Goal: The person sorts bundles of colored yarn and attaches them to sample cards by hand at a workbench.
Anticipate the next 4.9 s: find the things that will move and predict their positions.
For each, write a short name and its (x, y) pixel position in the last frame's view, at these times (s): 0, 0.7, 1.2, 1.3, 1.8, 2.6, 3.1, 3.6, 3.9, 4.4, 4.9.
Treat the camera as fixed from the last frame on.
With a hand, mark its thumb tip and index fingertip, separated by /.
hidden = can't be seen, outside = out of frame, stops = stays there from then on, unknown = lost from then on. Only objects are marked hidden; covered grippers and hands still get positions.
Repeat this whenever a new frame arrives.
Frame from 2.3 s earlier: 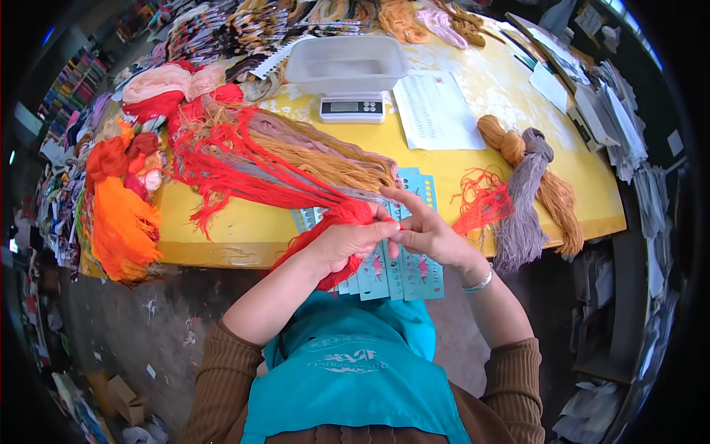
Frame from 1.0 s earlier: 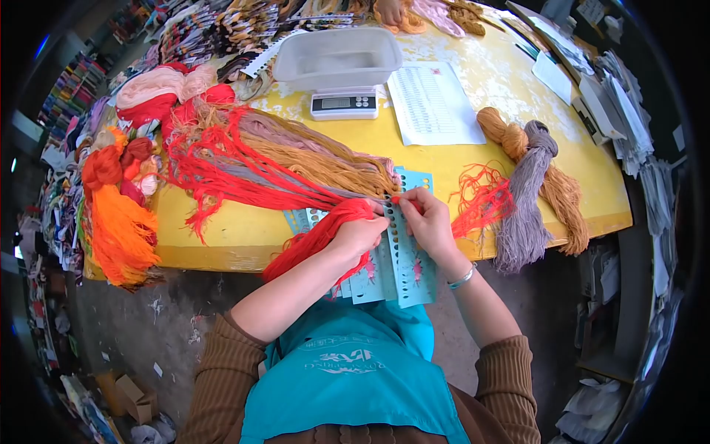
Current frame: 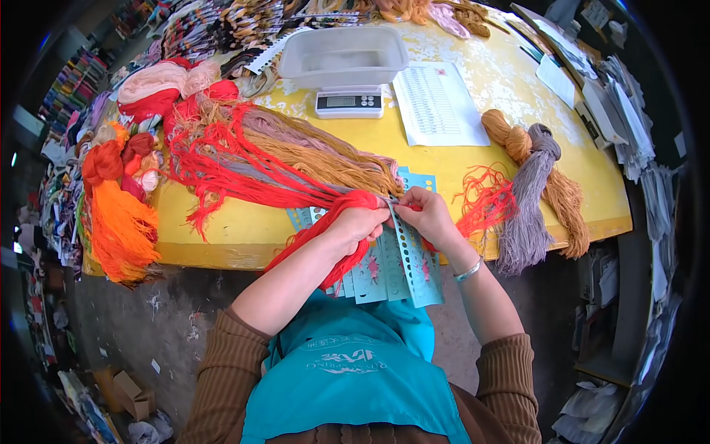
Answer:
bright red yarn bundle: (331, 222) (321, 219) (330, 223) (330, 222) (336, 220) (211, 232) (262, 227) (276, 251) (281, 252) (278, 245) (280, 245)
thin bunch of red yarn strands: (483, 205) (482, 208) (483, 209) (483, 208) (484, 207) (292, 188) hidden hidden hidden hidden hidden
left hand: (390, 211)/(393, 216) (373, 208)/(373, 213) (383, 210)/(386, 222) (390, 218)/(391, 226) (397, 225)/(400, 221) (179, 151)/(181, 159) (242, 174)/(286, 165) (269, 212)/(313, 206) (287, 223)/(304, 207) (299, 229)/(307, 207) (300, 229)/(309, 208)
right hand: (398, 210)/(403, 209) (394, 214)/(399, 209) (389, 206)/(401, 205) (390, 206)/(399, 204) (394, 211)/(395, 203) (400, 218)/(399, 203) (355, 211)/(354, 206) (322, 223)/(320, 224) stops

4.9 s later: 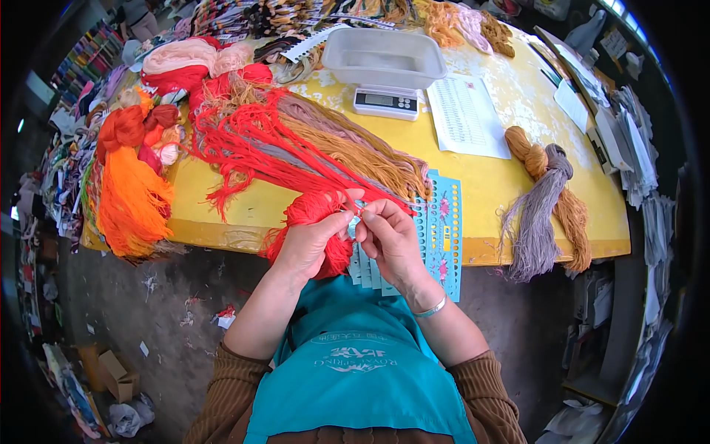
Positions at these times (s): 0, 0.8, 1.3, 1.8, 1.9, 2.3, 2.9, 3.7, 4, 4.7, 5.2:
bright red yarn bundle: (324, 228) (324, 226) (324, 226) (324, 225) (324, 225) (324, 225) (319, 225) (326, 237) (329, 239) stops
right hand: (369, 211)/(366, 215) (370, 210)/(367, 214) (369, 212)/(366, 215) (366, 216)/(363, 220) (366, 216)/(363, 220) (371, 212)/(368, 215) (359, 221)/(359, 224) (348, 222)/(343, 215) (351, 223)/(348, 223) stops

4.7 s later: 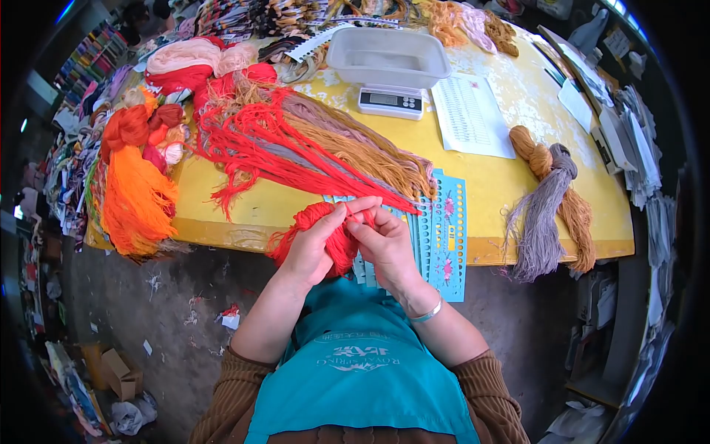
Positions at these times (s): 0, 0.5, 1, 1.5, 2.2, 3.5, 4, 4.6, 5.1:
bright red yarn bundle: (336, 241) (335, 241) (334, 243) (328, 241) (223, 256) (385, 216) (379, 216) (372, 215) (362, 208)
thin bunch of red yarn strands: hidden hidden hidden (353, 217) (402, 191) (524, 224) (520, 220) stops
turquoise punched sample card: (448, 238) (448, 238) (448, 238) (448, 238) (448, 238) (458, 248) (452, 244) (446, 249) (443, 249)
left hand: (338, 205)/(372, 201) (334, 203)/(367, 200) (341, 213)/(366, 202) (337, 215)/(356, 210) (116, 242)/(118, 236) (442, 213)/(437, 219) (433, 213)/(432, 212) (426, 218)/(429, 221) (405, 212)/(406, 216)
right hand: (353, 224)/(353, 223) (356, 223)/(357, 223) (359, 226)/(361, 224) (368, 224)/(373, 222) (526, 125)/(531, 139) (445, 225)/(445, 215) (449, 215)/(449, 212) (438, 216)/(439, 215) (429, 220)/(434, 218)

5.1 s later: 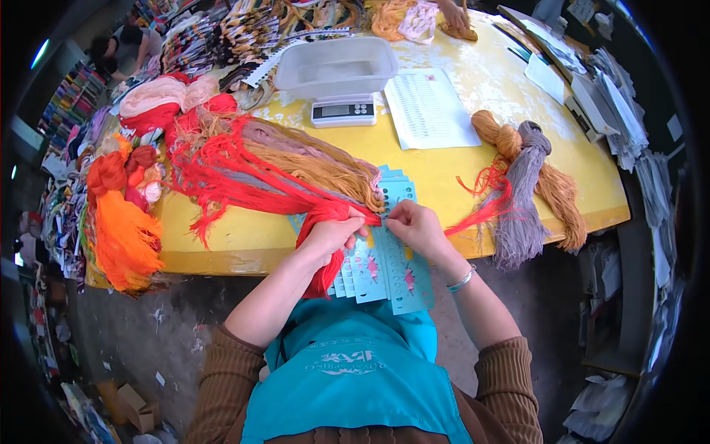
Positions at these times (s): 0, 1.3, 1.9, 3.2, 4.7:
bright red yarn bundle: (321, 222) (258, 241) (304, 236) (135, 266) (201, 316)
thin bunch of red yarn strands: (484, 210) (337, 230) (366, 228) hidden hidden
turquoise punched sample card: (407, 251) (407, 252) (408, 252) (412, 232) (412, 232)
left hand: (363, 219)/(366, 223) (297, 230)/(298, 222) (345, 228)/(339, 226) (144, 247)/(123, 210) (219, 345)/(229, 321)
right hand: (389, 224)/(395, 220) (390, 228)/(392, 217) (396, 220)/(397, 216) (186, 305)/(173, 286) (204, 303)/(197, 302)

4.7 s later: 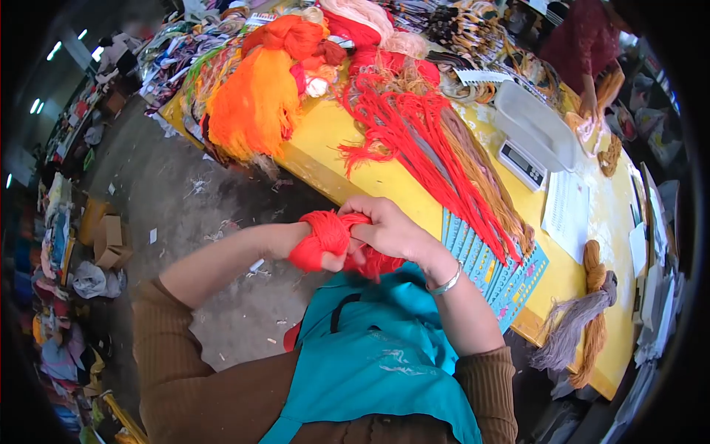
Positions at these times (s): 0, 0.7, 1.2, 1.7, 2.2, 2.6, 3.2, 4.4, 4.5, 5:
bright red yarn bundle: (336, 240) (321, 224) (365, 214) (592, 386) (640, 307) (600, 319) (605, 298) (600, 322) stops
rust-orange yarn bundle: (284, 38) (284, 38) (284, 38) (284, 38) (284, 38) (284, 38) (284, 38) (239, 210) (281, 224) (353, 206)
left hand: (337, 280)/(359, 263) (281, 178)/(286, 138) (358, 174)/(374, 120) (477, 406)/(513, 386) (479, 368)/(493, 361) (415, 278)/(427, 270) (331, 106)/(326, 90) (190, 177)/(203, 165) (230, 201)/(242, 189) (327, 221)/(312, 168)
right hand: (354, 232)/(341, 224) (364, 225)/(374, 210) (353, 271)/(355, 219) unknown

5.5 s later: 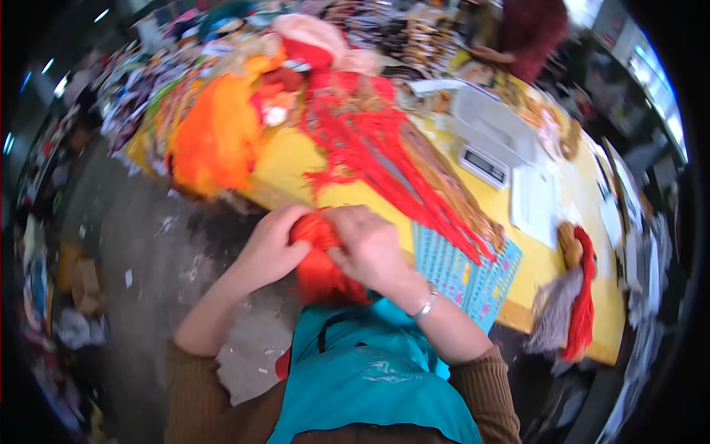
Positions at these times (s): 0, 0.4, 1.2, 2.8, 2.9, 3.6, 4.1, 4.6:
rust-orange yarn bundle: (322, 253) (286, 245) (289, 275) (301, 264) (282, 259) (419, 340) (408, 344) (381, 321)
left hand: (303, 240)/(309, 216) (243, 233)/(246, 214) (280, 282)/(280, 256) (235, 210)/(265, 165) (207, 190)/(245, 153) (235, 193)/(258, 176) (279, 278)/(283, 275) (275, 200)/(277, 197)
right hand: (337, 249)/(329, 215) (329, 263)/(324, 240) (296, 282)/(294, 265) (323, 328)/(313, 313) (320, 329)/(311, 316) (472, 401)/(477, 386) (491, 386)/(495, 384) (463, 378)/(462, 374)

